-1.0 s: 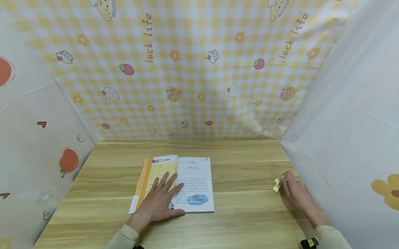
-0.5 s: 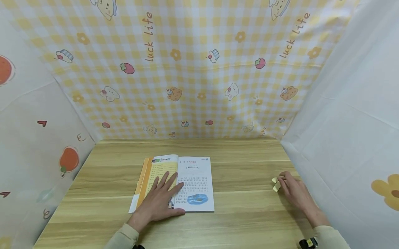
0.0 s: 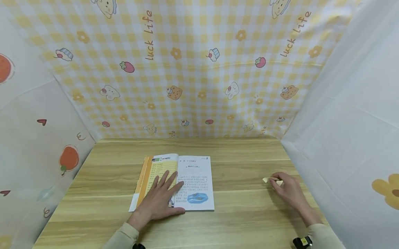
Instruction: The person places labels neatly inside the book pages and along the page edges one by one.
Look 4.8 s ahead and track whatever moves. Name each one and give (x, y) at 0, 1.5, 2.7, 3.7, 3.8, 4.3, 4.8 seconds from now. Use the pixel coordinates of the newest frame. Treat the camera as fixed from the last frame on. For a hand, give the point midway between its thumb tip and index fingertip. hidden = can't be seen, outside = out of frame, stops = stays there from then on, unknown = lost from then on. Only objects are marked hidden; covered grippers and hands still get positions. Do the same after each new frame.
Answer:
yellow sticky label: (269, 180) (240, 181) (221, 185) (214, 184) stops
right hand: (269, 182) (236, 182) (216, 188) (209, 187) stops

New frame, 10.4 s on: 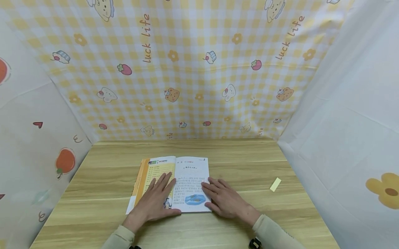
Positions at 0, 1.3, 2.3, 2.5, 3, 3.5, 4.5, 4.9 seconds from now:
right hand: (201, 197) (209, 199) (203, 213) stops

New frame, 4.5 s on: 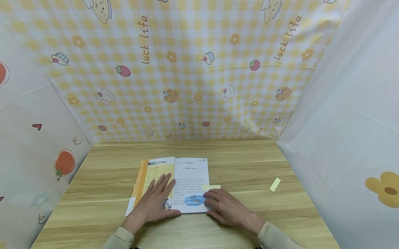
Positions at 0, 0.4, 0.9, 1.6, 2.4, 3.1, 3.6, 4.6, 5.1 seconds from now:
right hand: (204, 212) (205, 212) (206, 209) (205, 206) (202, 202) (197, 202) (193, 204) (185, 208) (183, 210)

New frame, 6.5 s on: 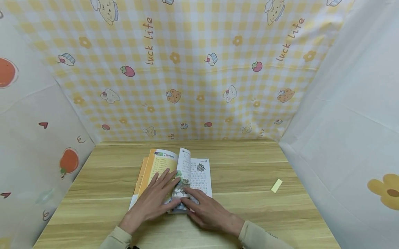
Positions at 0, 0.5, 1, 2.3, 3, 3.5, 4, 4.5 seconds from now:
right hand: (181, 208) (179, 205) (177, 207) (185, 210) (195, 204) (208, 198) (220, 193) (233, 188)

